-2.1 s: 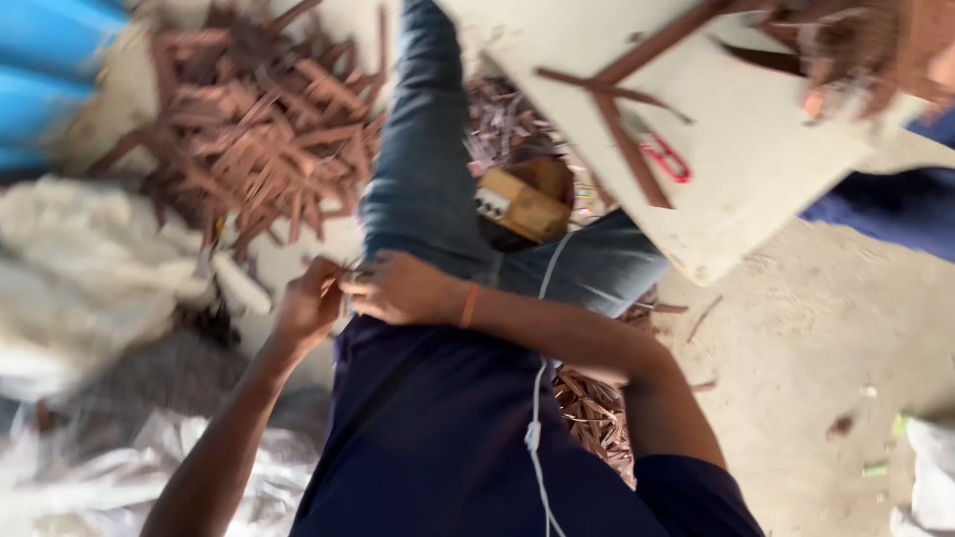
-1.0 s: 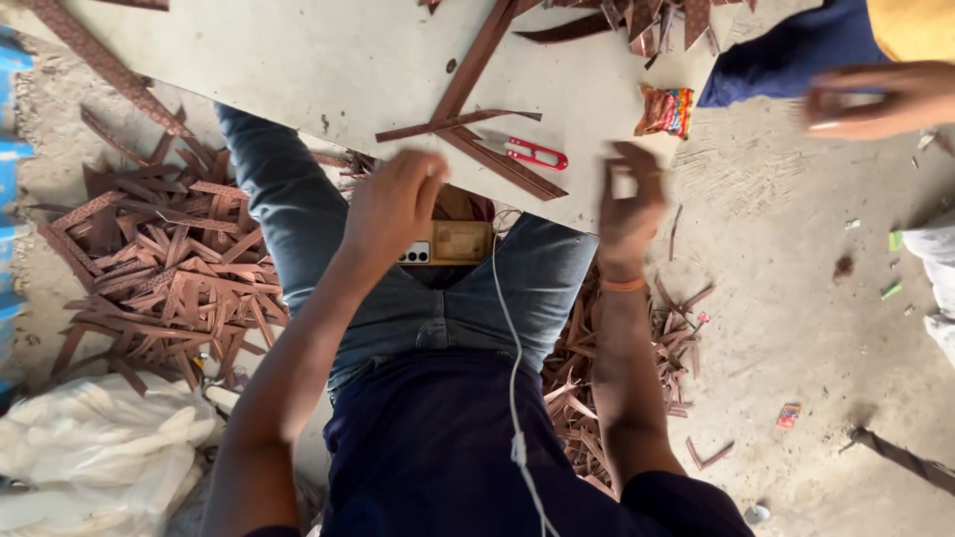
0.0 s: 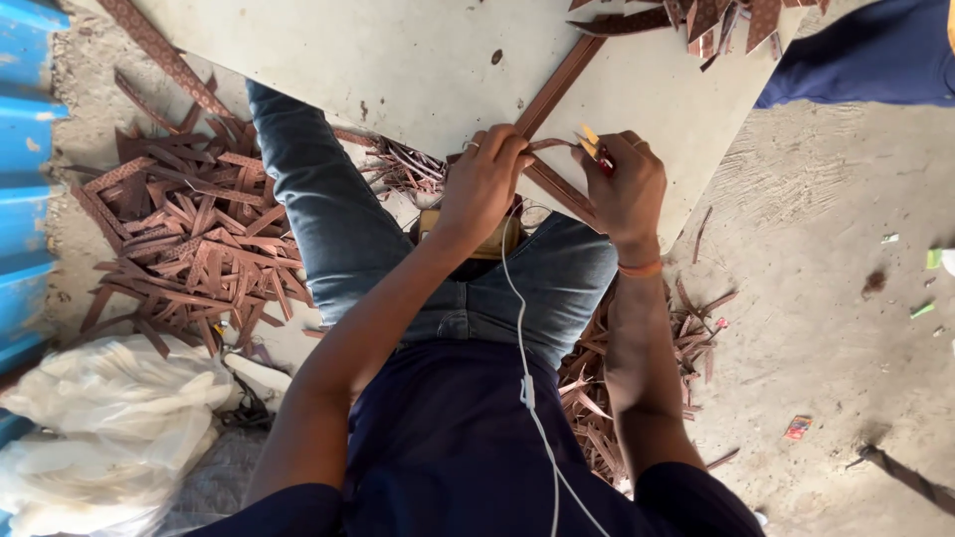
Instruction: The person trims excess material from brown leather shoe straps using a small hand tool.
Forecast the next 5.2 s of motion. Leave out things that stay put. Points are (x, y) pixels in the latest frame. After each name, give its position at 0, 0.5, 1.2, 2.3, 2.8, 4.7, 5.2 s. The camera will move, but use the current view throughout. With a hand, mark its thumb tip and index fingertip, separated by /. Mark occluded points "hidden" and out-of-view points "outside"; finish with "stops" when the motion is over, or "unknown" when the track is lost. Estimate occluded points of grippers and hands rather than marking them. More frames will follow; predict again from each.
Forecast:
red thread snips: (598, 152) (575, 166) (569, 168) (558, 209) (555, 208) (589, 179) (691, 149)
V-shaped brown leather strap: (521, 143) (524, 138) (522, 151) (504, 190) (501, 195) hidden hidden
thin brown leather strip: (534, 145) (497, 156) (284, 187) hidden hidden hidden hidden
left hand: (532, 160)/(519, 149) (512, 134)/(516, 132) (228, 203)/(258, 196) (460, 179)/(463, 175) (357, 160)/(383, 173) outside (686, 59)/(696, 44)
right hand: (578, 147)/(593, 143) (572, 165)/(561, 163) (531, 171)/(563, 165) (533, 207)/(543, 202) (529, 201)/(542, 195) (581, 162)/(565, 167) (760, 180)/(752, 152)

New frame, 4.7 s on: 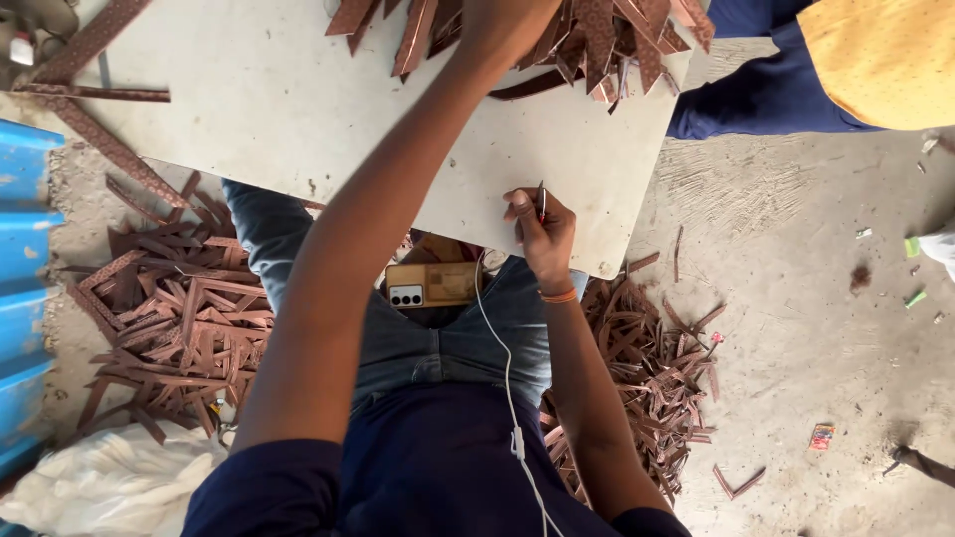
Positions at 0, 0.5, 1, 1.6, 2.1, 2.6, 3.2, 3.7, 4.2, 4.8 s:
red thread snips: (540, 206) (630, 166) (714, 129) (511, 225) (513, 213) (493, 213) (493, 226) (486, 218) (495, 220) (488, 212)
thin brown leather strip: hidden hidden hidden (448, 197) (421, 190) (408, 198) (442, 210) (451, 208) (438, 207) (453, 242)
left hand: outside/(545, 1) (584, 91)/(591, 76) (531, 225)/(537, 216) (434, 196)/(418, 167) (446, 221)/(464, 205) (464, 214)/(462, 197) (457, 198)/(453, 201) (459, 196)/(453, 203) (451, 197)/(452, 196) (460, 225)/(459, 207)
right hand: (521, 191)/(510, 197) (691, 186)/(678, 162) (667, 120)/(697, 109) (491, 215)/(501, 195) (495, 204)/(511, 197) (462, 214)/(466, 205) (476, 221)/(496, 225) (474, 215)/(493, 222) (475, 212)/(497, 220) (473, 208)/(499, 217)

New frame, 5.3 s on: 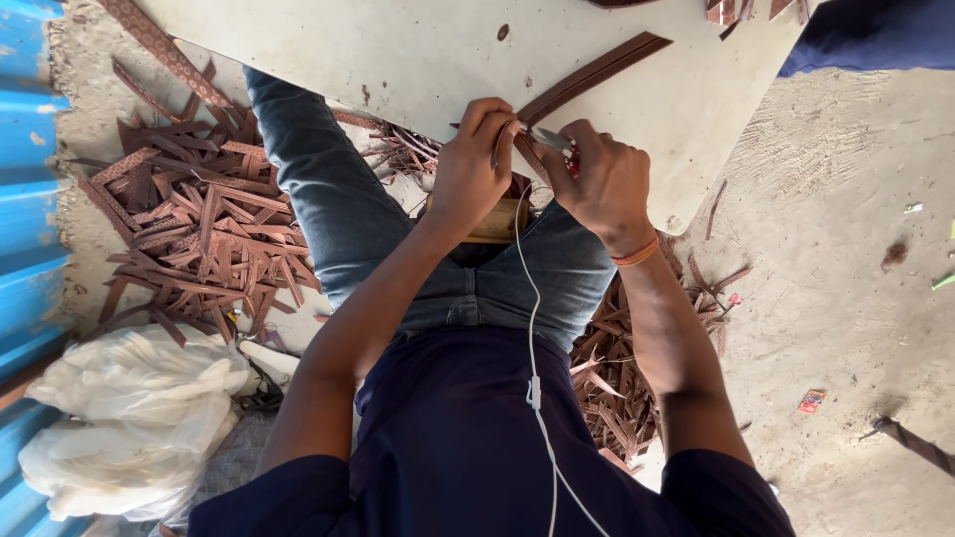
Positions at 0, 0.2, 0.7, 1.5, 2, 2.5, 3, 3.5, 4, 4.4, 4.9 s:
red thread snips: (564, 149) (556, 147) (558, 145) (553, 145) (552, 138) (549, 137) (545, 142) (542, 138) (543, 140) (532, 133) (533, 137)
thin brown leather strip: (500, 142) (503, 141) (498, 141) (509, 156) (510, 155) (503, 162) (492, 138) (493, 126) stops
left hand: (515, 128)/(513, 124) (517, 128)/(513, 126) (512, 127)/(510, 124) (513, 136)/(512, 126) (513, 141)/(512, 127) (507, 140)/(508, 126) (500, 122)/(501, 115) (494, 106)/(496, 106) (493, 113)/(497, 114) (479, 107)/(491, 111) (491, 110)/(492, 112)
right hand: (541, 143)/(566, 146) (540, 144)/(563, 148) (543, 137)/(566, 147) (538, 141)/(560, 154) (536, 138)/(560, 144) (535, 134)/(559, 145) (532, 142)/(558, 147) (530, 139)/(559, 144) (528, 137)/(557, 144) (523, 133)/(543, 134) (518, 139)/(546, 136)

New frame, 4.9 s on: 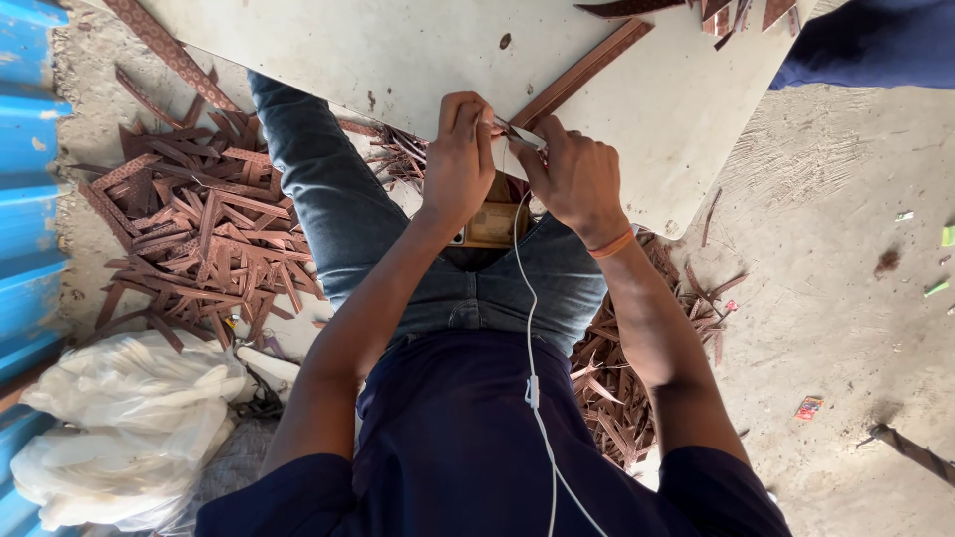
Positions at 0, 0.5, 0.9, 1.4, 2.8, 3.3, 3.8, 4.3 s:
red thread snips: (530, 140) (525, 138) (545, 154) hidden (653, 166) (627, 197) (576, 181) (593, 150)
thin brown leather strip: (492, 133) (489, 137) (413, 142) hidden hidden hidden hidden hidden
V-shaped brown leather strap: hidden hidden hidden hidden (563, 196) (538, 168) (520, 111) (533, 122)
left hand: (489, 114)/(489, 116) (483, 125)/(484, 126) (418, 130)/(431, 125) (446, 152)/(456, 163) (532, 155)/(555, 146) (535, 161)/(531, 123) (519, 101)/(526, 61) (535, 131)/(534, 101)
right hand: (515, 142)/(542, 140) (513, 138)/(537, 146) (514, 163)/(547, 146) (418, 240)/(426, 186) (629, 157)/(604, 162) (598, 185)/(585, 186) (560, 176)/(575, 155) (585, 153)/(589, 120)

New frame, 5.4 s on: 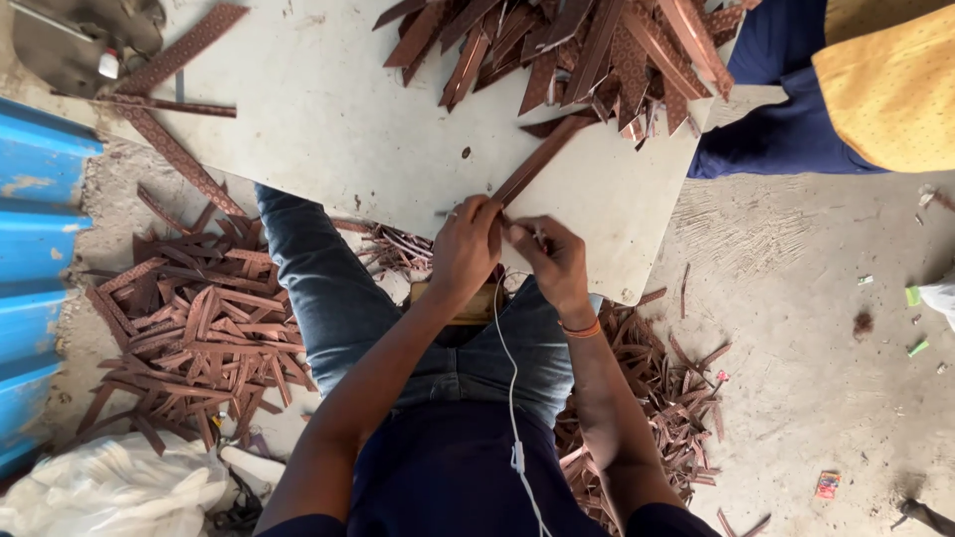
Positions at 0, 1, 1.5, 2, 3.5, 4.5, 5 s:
red thread snips: (540, 239) (396, 319) (586, 233) (599, 234) (565, 219) (538, 262) (536, 233)
V-shaped brown leather strap: (498, 212) (342, 344) hidden hidden hidden hidden hidden
V-shaped brown leather strap: hidden hidden hidden hidden (483, 207) (504, 210) (495, 217)
left hand: (495, 219)/(496, 208) (439, 264)/(438, 250) (581, 30)/outside outside/(580, 6) (467, 216)/(471, 205) (511, 208)/(502, 212) (496, 214)/(494, 216)
right hand: (518, 229)/(516, 224) (390, 322)/(357, 291) (570, 218)/(566, 218) (581, 216)/(571, 218) (534, 217)/(536, 216) (520, 258)/(536, 239) (522, 230)/(538, 227)

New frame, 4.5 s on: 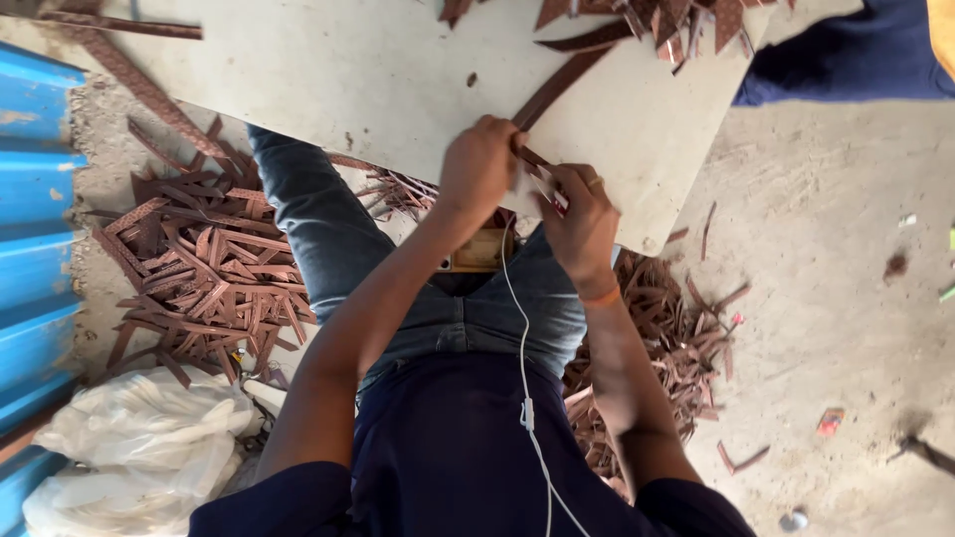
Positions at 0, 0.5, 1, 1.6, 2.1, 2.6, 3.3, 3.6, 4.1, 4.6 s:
red thread snips: (552, 195) (551, 163) (539, 161) (542, 163) (535, 156) (536, 159) (533, 157) (542, 163) (536, 164) (531, 164)
V-shaped brown leather strap: (515, 139) (505, 147) (505, 146) (504, 149) (505, 147) (498, 143) (502, 145) (500, 150) stops
left hand: (522, 136)/(512, 141) (506, 143)/(504, 146) (503, 142)/(503, 144) (502, 143)/(503, 149) (506, 143)/(502, 149) (496, 141)/(497, 139) (498, 136)/(501, 142) (501, 153)/(498, 150) (496, 151)/(499, 146) (498, 160)/(495, 156)
right hand: (533, 192)/(550, 170) (535, 160)/(553, 157) (529, 157)/(551, 169) (526, 159)/(550, 162) (520, 156)/(547, 168) (526, 157)/(549, 164) (526, 159)/(553, 174) (523, 154)/(541, 146) (523, 164)/(546, 164) (518, 161)/(543, 163)

